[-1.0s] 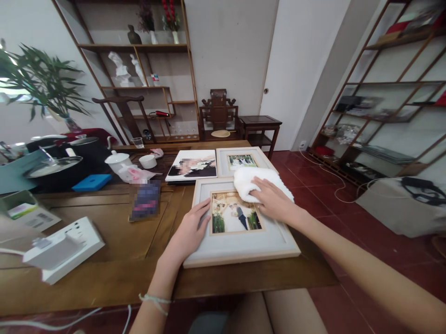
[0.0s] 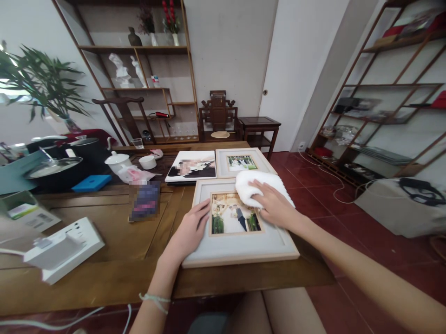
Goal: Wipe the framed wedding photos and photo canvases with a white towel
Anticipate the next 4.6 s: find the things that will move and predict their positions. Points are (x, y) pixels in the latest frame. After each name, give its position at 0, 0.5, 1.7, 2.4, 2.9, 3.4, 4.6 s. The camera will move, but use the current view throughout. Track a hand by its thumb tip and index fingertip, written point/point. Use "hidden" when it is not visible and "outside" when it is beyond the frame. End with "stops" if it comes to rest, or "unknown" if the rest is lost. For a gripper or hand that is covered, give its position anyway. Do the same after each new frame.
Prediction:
white towel: (262, 188) (277, 237) (234, 231) (225, 181) (258, 179) (271, 228) (262, 233)
left hand: (210, 215)/(216, 206) (209, 214)/(214, 205) (204, 207)/(209, 199) (206, 212)/(202, 193) (210, 216)/(213, 209) (208, 215)/(211, 205) (209, 215)/(213, 204)
right hand: (263, 209)/(247, 199) (276, 265)/(253, 253) (220, 263)/(212, 256) (215, 197)/(207, 193) (254, 193)/(240, 189) (272, 244)/(256, 243) (257, 263)/(238, 250)

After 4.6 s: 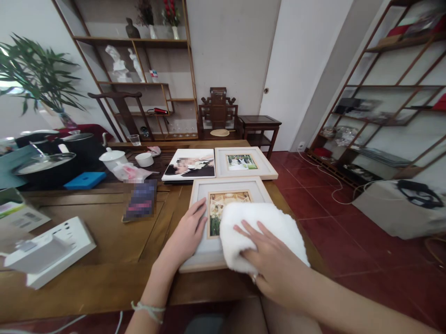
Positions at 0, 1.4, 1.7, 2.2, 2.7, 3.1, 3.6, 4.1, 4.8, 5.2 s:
white towel: (262, 237) (242, 192) (257, 245) (246, 195) (233, 230) (274, 212) (220, 187) (273, 178) (270, 236) (257, 185)
left hand: (207, 216)/(212, 204) (207, 216)/(212, 205) (206, 216)/(211, 205) (208, 214)/(207, 194) (202, 210)/(200, 190) (210, 218)/(214, 204) (210, 217)/(217, 210) stops
right hand: (257, 268)/(237, 254) (233, 208)/(222, 203) (247, 283)/(235, 280) (231, 210)/(223, 198) (221, 263)/(209, 256) (268, 229)/(261, 225) (219, 196)/(208, 195) (276, 183)/(259, 183) (283, 263)/(259, 261) (257, 209)/(244, 200)

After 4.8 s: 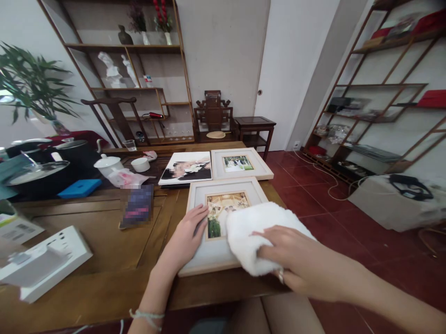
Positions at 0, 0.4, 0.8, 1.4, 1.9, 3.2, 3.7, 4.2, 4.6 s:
white towel: (266, 236) (253, 186) (259, 213) (252, 188) (259, 241) (247, 224) (238, 196) (248, 225) (227, 212)
left hand: (208, 221)/(214, 211) (207, 221)/(213, 211) (207, 221)/(212, 211) (207, 221)/(211, 211) (207, 220)/(211, 211) (207, 221)/(213, 211) (207, 221)/(213, 211) (207, 219)/(212, 210) (194, 210)/(199, 199)
right hand: (280, 262)/(256, 261) (253, 210)/(241, 202) (256, 238)/(241, 234) (246, 205)/(233, 198) (260, 275)/(243, 275) (239, 246)/(226, 238) (234, 216)/(220, 214) (250, 243)/(233, 243) (217, 236)/(204, 230)

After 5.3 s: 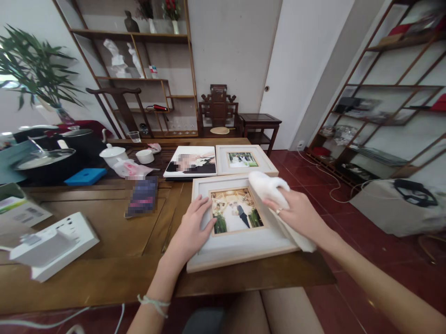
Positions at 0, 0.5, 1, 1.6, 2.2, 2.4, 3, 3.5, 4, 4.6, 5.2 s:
white towel: (276, 200) (221, 179) (270, 174) (264, 240) (248, 189) (260, 230) (249, 179) (246, 232) (277, 227) (235, 234) (258, 235)
left hand: (214, 217)/(213, 201) (215, 217)/(214, 204) (215, 218)/(213, 201) (213, 214)/(215, 203) (214, 214)/(216, 204) (213, 214)/(215, 203) (213, 212)/(215, 203) (207, 207)/(204, 195) (204, 208)/(188, 196) (199, 206)/(200, 206) (199, 214)/(194, 206)
right hand: (271, 207)/(266, 204) (220, 193)/(206, 192) (270, 187)/(255, 186) (266, 274)/(244, 272) (239, 208)/(226, 206) (258, 258)/(238, 264) (237, 194)/(227, 186) (255, 261)/(230, 271) (285, 260)/(269, 259) (229, 278)/(212, 271) unknown

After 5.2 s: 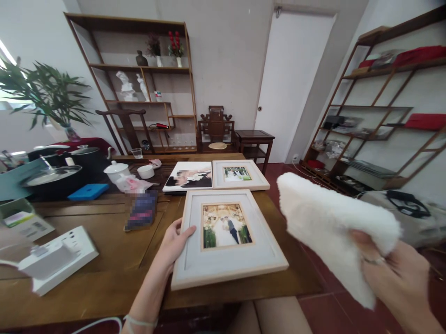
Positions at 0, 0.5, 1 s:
white towel: (248, 246) (267, 247) (268, 250)
framed wedding photo with golden backdrop: (226, 229) (196, 172) (249, 169)
left hand: (195, 227)/(190, 219) (162, 191)/(163, 186) (220, 166)/(220, 164)

